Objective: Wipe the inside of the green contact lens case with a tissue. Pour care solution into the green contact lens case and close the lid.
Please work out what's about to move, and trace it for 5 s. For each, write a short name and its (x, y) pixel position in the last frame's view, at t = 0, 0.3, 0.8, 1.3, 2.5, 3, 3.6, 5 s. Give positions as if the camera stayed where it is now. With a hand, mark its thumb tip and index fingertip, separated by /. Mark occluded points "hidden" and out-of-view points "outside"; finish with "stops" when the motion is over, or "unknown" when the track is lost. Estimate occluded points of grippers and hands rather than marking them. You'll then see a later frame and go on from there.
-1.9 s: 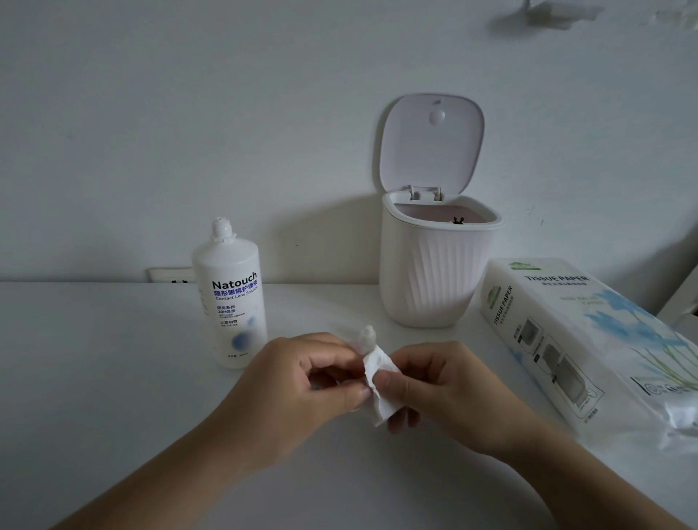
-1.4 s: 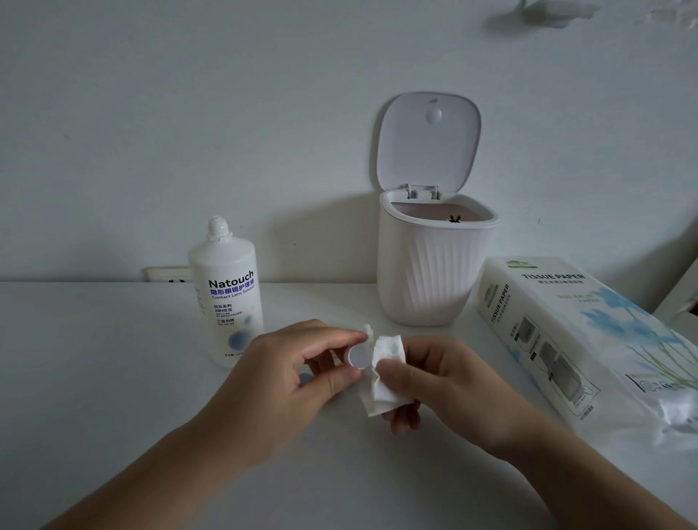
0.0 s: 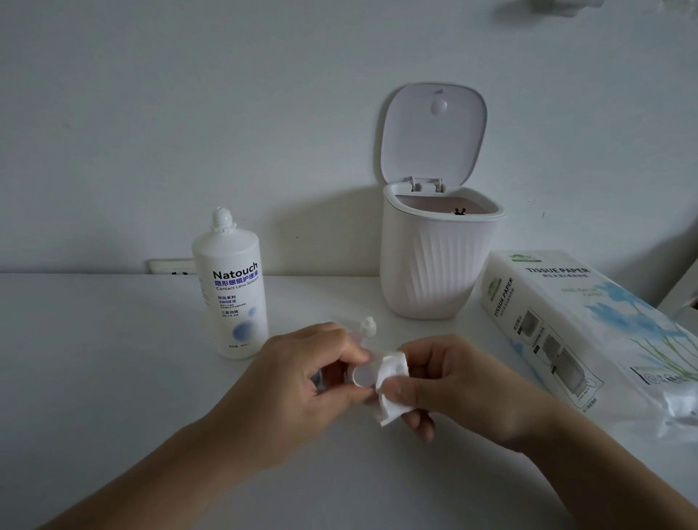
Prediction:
white tissue: (393, 386) (405, 366) (444, 358) hidden hidden hidden hidden (475, 349)
white contact lens case base: (371, 374) (359, 349) (351, 337) (349, 336) (369, 328) (353, 335) (349, 345) (341, 358)
Natouch care solution bottle: (232, 287) (232, 287) (232, 287) (232, 287) (233, 289) (268, 290) (276, 309) (275, 304)
left hand: (377, 389)/(368, 364) (359, 365)/(343, 348) (352, 344)/(331, 341) (353, 343)/(337, 337) (257, 303)/(231, 268) (278, 331)/(263, 266) (265, 337)/(274, 279) (263, 317)/(279, 271)
right hand: (381, 384)/(383, 399) (397, 372)/(397, 370) (449, 325)/(454, 319) (370, 348)/(351, 330) (381, 331)/(367, 319) (371, 346)/(357, 328) (363, 355)/(349, 338) (357, 371)/(342, 347)

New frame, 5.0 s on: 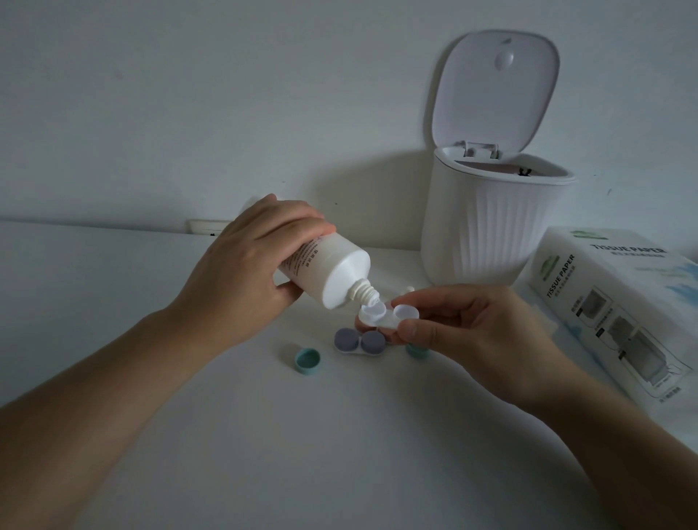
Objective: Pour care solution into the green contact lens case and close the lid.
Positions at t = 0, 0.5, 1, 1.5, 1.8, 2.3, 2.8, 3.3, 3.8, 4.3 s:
white contact lens case base: (389, 316) (389, 317) (388, 317) (389, 314) (387, 315) (372, 362) (372, 381) (373, 380) (355, 375) (350, 380)
Natouch care solution bottle: (316, 262) (315, 260) (314, 261) (316, 261) (310, 253) (292, 232) (296, 234) (295, 235) (300, 237) (306, 248)
left hand: (303, 276)/(323, 228) (298, 275)/(322, 229) (297, 275)/(321, 228) (296, 281)/(319, 226) (309, 285)/(314, 225) (302, 270)/(288, 210) (307, 273)/(292, 213) (306, 274)/(294, 213) (307, 275)/(296, 215) (308, 284)/(302, 222)
right hand: (407, 330)/(390, 305) (405, 331)/(387, 309) (406, 328)/(388, 305) (407, 323)/(388, 303) (406, 329)/(387, 303) (389, 378)/(372, 342) (386, 395)/(369, 358) (396, 384)/(411, 368) (373, 411)/(361, 363) (363, 406)/(357, 372)

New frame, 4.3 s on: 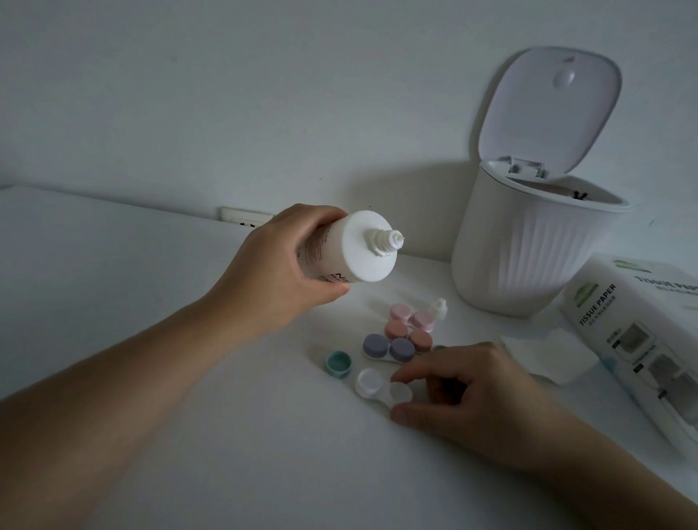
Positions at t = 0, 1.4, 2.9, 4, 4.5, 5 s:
white contact lens case base: (384, 389) (427, 340) (426, 339) (430, 338) stops
Natouch care solution bottle: (347, 249) (354, 278) (353, 270) (336, 236) (319, 240) (326, 232)
left hand: (344, 286)/(347, 223) (336, 294)/(365, 248) (333, 288)/(368, 243) (342, 276)/(335, 213) (340, 262)/(323, 225) (351, 245)/(321, 175)
right hand: (397, 418)/(391, 382) (435, 354)/(432, 335) (434, 354)/(433, 339) (436, 351)/(433, 333) (437, 349)/(435, 333) (437, 347)/(430, 325)

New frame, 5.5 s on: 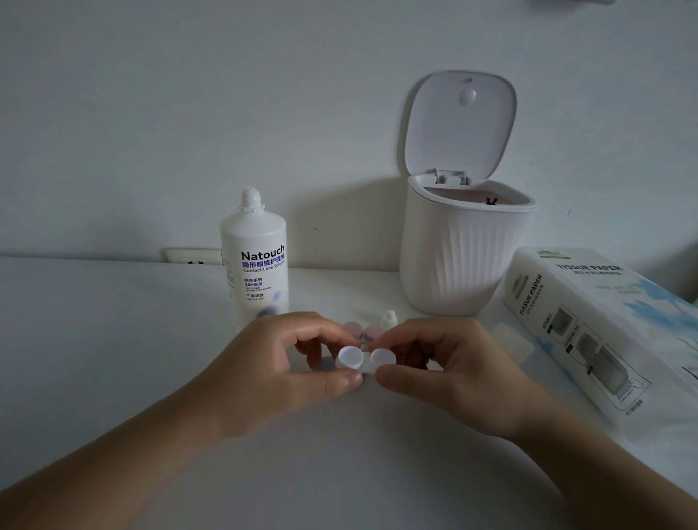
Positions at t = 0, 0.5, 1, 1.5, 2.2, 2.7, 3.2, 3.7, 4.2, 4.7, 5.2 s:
green lens case lid: hidden (398, 369) (396, 366) (404, 338) (378, 351) (377, 356) (377, 359) (377, 354) stops
left hand: (358, 383)/(361, 348) (359, 380)/(355, 357) (352, 378)/(353, 357) (355, 378)/(350, 358) (357, 377)/(353, 351) (351, 376)/(356, 353) (355, 373)/(354, 351) (352, 368)/(355, 346) (353, 368)/(354, 347) (356, 372)/(354, 351) (354, 366)/(354, 344)
right hand: (379, 376)/(371, 354) (405, 317)/(404, 324) (382, 383)/(393, 357) (396, 346)/(392, 337) (380, 361)/(365, 324) (379, 371)/(362, 334) (366, 389)/(364, 341) (369, 378)/(369, 338) (370, 379)/(362, 335) (372, 372)/(363, 331) (377, 371)/(364, 329)

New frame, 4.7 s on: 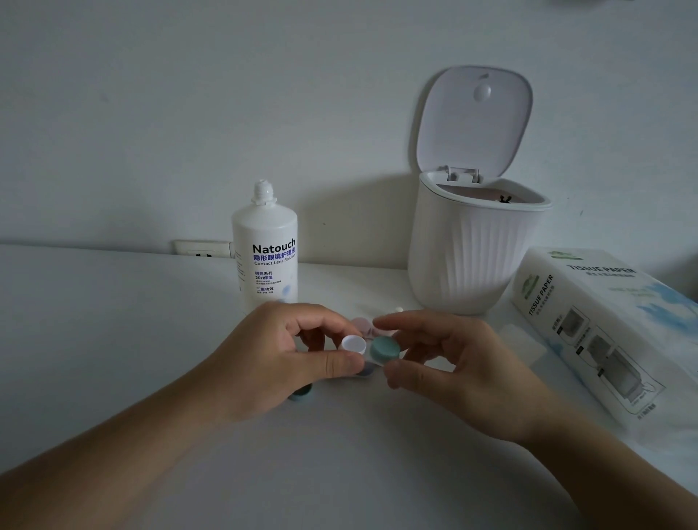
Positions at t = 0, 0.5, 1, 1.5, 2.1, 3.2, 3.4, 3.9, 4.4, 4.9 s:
green lens case lid: (300, 391) (300, 391) (300, 391) (300, 391) (300, 391) (305, 364) (319, 311) (353, 341) (357, 350) (358, 350)
left hand: (366, 367)/(364, 347) (365, 361)/(364, 340) (362, 361)/(364, 338) (368, 365)/(364, 343) (369, 365)/(363, 342) (321, 381)/(336, 338) (321, 318)/(334, 304) (356, 358)/(341, 331) (354, 367)/(361, 340) (350, 367)/(363, 337)
right hand: (382, 368)/(374, 327) (387, 367)/(374, 325) (385, 365)/(372, 335) (379, 371)/(384, 345) (380, 370)/(371, 347) (385, 367)/(374, 344) (384, 366)/(375, 344) (381, 373)/(369, 343) stops

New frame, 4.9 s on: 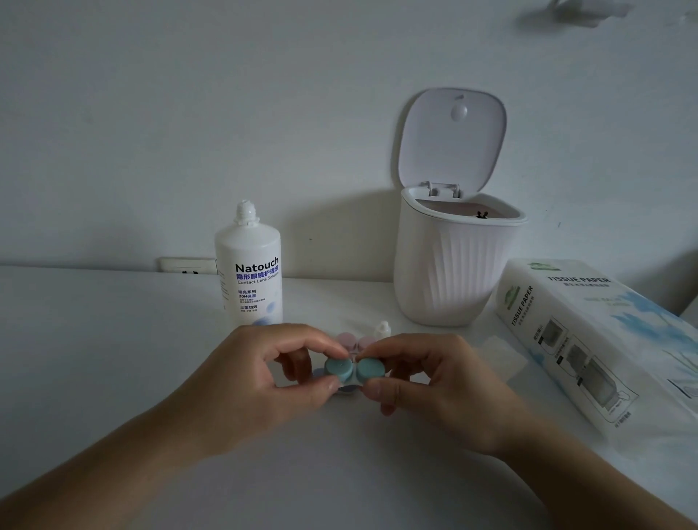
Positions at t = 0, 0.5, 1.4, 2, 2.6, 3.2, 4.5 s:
white contact lens case base: (354, 375) (354, 374) (352, 377) (351, 378) (349, 382) (349, 391) (338, 422)
green lens case lid: (370, 369) (370, 370) (369, 372) (368, 374) (366, 378) (366, 386) (352, 416)
green lens case lid: (338, 368) (338, 368) (336, 372) (335, 374) (333, 378) (333, 389) (324, 420)
left hand: (332, 385)/(345, 354) (334, 389)/(350, 356) (334, 397)/(349, 367) (350, 404)/(329, 380) (346, 402)/(318, 391) (347, 406)/(321, 404) (329, 455)/(318, 407)
right hand: (364, 384)/(352, 358) (363, 387)/(353, 361) (361, 387)/(352, 359) (360, 391)/(348, 361) (358, 397)/(348, 361) (361, 403)/(343, 371) (380, 356)/(379, 359)

